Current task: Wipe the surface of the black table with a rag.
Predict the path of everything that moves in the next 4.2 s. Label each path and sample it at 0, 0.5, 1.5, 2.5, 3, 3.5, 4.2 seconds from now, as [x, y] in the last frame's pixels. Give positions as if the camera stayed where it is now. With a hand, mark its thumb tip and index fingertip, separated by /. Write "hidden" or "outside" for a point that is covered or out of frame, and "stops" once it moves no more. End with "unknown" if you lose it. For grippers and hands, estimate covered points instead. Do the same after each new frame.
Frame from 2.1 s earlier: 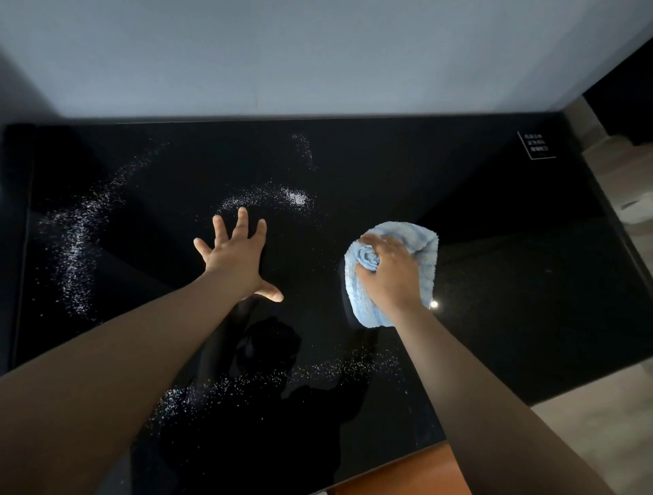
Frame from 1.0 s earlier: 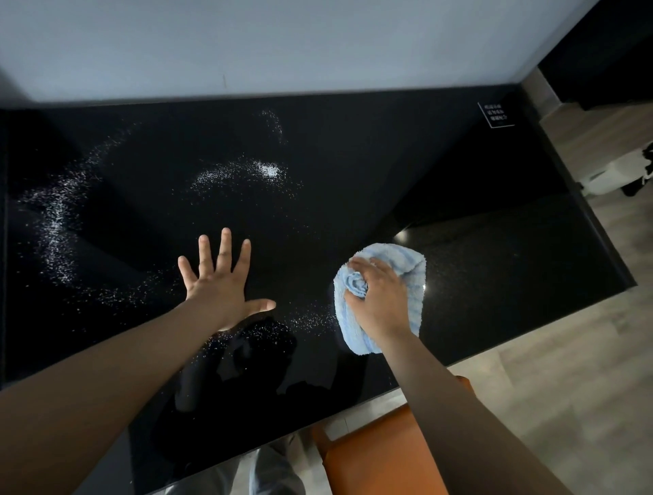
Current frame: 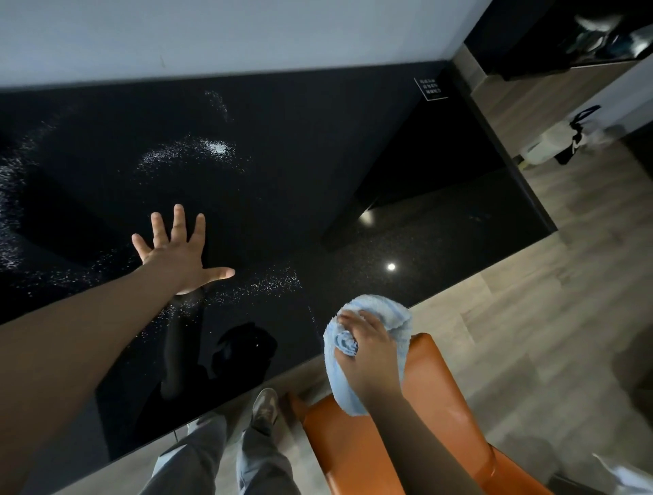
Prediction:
light blue rag: [367, 352] [353, 325] [235, 90] [235, 104] [244, 121] [253, 143] [268, 176]
left hand: [236, 271]/[199, 215] [214, 264]/[193, 213] [163, 194]/[107, 137] [166, 199]/[109, 142] [167, 200]/[111, 143] [167, 203]/[112, 145] [172, 207]/[135, 160]
right hand: [340, 341]/[338, 316] [335, 309]/[338, 281] [218, 70]/[217, 73] [205, 96]/[207, 97] [213, 113]/[213, 109] [224, 136]/[223, 131] [240, 174]/[236, 155]

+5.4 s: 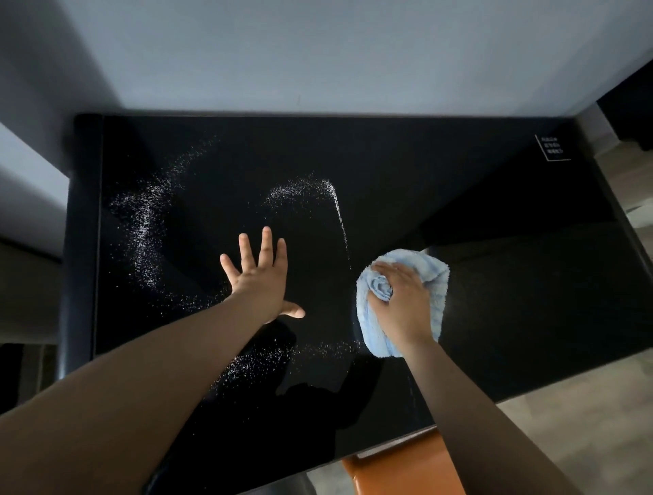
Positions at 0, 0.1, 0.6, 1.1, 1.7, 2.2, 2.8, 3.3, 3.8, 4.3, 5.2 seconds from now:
light blue rag: [402, 301] [404, 310] [412, 346] [420, 393] [432, 466] [444, 451] [402, 225] [350, 129] [328, 136] [338, 162] [351, 213]
left hand: [305, 314]/[278, 239] [305, 314]/[278, 239] [307, 309]/[282, 246] [312, 414]/[298, 304] [312, 416]/[299, 305] [304, 378]/[287, 296] [265, 274]/[241, 222] [276, 249]/[232, 183] stops
right hand: [373, 287]/[368, 271] [377, 295]/[371, 281] [383, 332]/[383, 308] [387, 379]/[389, 351] [406, 446]/[401, 416] [426, 422]/[429, 391] [395, 196]/[390, 199] [338, 105]/[338, 112] [300, 115]/[304, 123] [311, 147]/[310, 150] [327, 200]/[323, 192]

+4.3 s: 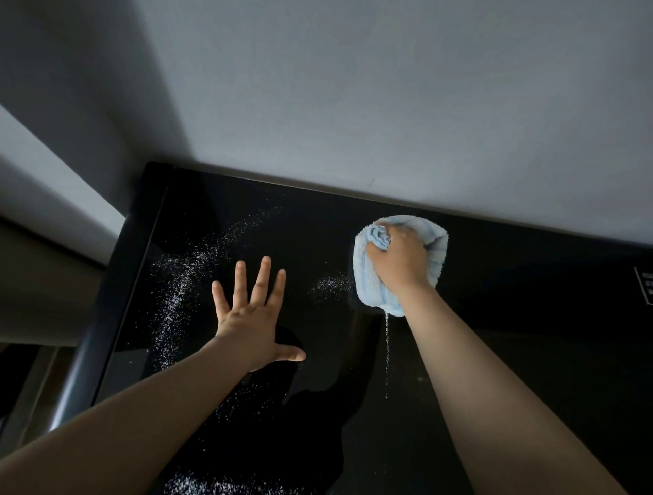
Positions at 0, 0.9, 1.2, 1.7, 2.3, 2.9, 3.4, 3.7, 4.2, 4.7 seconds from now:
light blue rag: [399, 263] [402, 329] [401, 360] [400, 404] [398, 466] outside outside outside outside outside
left hand: [308, 356]/[279, 269] [306, 359]/[280, 269] [294, 385]/[271, 288] [285, 462]/[272, 349] [283, 461]/[274, 348] [284, 463]/[275, 349] outside/[268, 441] outside/[268, 437] outside/[260, 462] outside
right hand: [373, 240]/[371, 241] [378, 307]/[375, 295] [375, 337]/[375, 315] [371, 378]/[371, 354] [369, 436]/[371, 404] outside/[370, 468] outside outside outside outside

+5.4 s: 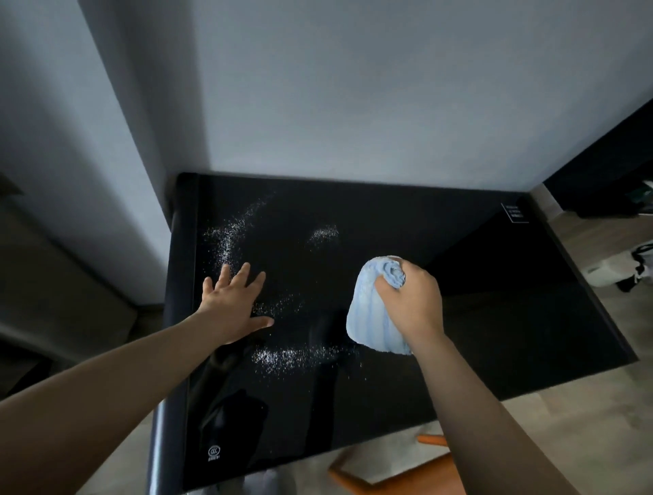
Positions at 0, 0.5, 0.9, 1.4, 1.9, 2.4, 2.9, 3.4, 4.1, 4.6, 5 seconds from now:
light blue rag: [383, 306] [368, 208] [340, 186] [333, 194] [339, 209] [344, 224] [350, 247] [355, 265] [361, 297] [367, 329] [371, 352]
left hand: [275, 318]/[262, 266] [289, 277]/[277, 236] [292, 280]/[277, 227] [292, 280]/[278, 227] [292, 279]/[278, 227] [291, 280]/[278, 228] [291, 280]/[277, 229] [296, 302]/[280, 252] [290, 336]/[282, 266] [294, 335]/[281, 268] [287, 392]/[282, 299]
right hand: [387, 280]/[385, 283] [367, 186]/[368, 191] [335, 167]/[340, 172] [313, 179]/[316, 186] [320, 198]/[319, 198] [329, 212]/[325, 215] [328, 239]/[328, 229] [335, 255]/[332, 246] [340, 288]/[337, 274] [346, 313]/[343, 302] [348, 339]/[348, 324]

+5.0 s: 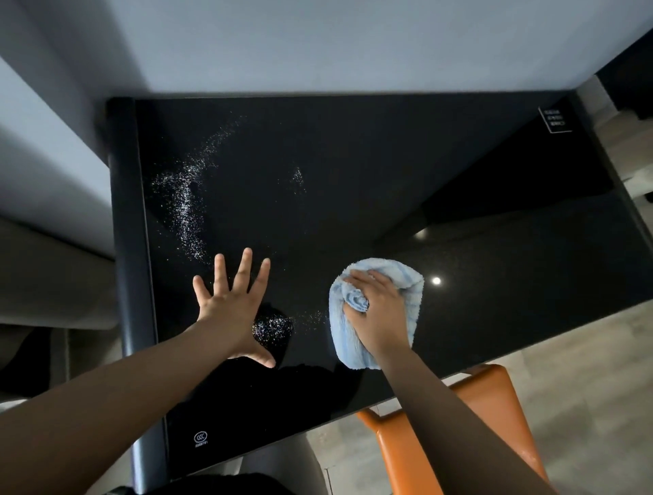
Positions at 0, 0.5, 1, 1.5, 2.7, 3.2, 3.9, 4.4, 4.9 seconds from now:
light blue rag: [375, 311] [385, 354] [397, 405] [415, 454] [305, 124] [285, 119] [297, 147] [306, 175] [315, 208]
left hand: [278, 367]/[262, 260] [273, 368]/[262, 262] [273, 372]/[265, 262] [273, 371]/[266, 263] [250, 246]/[226, 177] stops
right hand: [347, 298]/[346, 280] [357, 337]/[356, 313] [370, 385]/[369, 361] [392, 431]/[396, 411] [290, 98]/[295, 103] [256, 96]/[262, 101] [269, 132]/[270, 128] [277, 165]/[275, 152] [288, 200]/[283, 182]

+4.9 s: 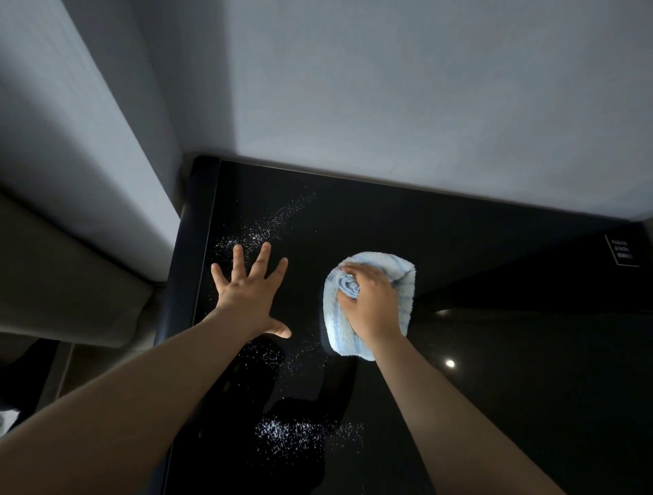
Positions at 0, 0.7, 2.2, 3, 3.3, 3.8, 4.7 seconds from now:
light blue rag: [368, 304] [370, 348] [372, 488] outside outside outside outside
left hand: [292, 334]/[282, 255] [272, 421]/[273, 316] [246, 458]/[265, 329] outside/[232, 429] outside/[232, 432] outside [127, 462]/[150, 369]
right hand: [342, 289]/[341, 269] [341, 335]/[343, 311] [340, 464]/[345, 430] outside outside outside outside/[321, 457]

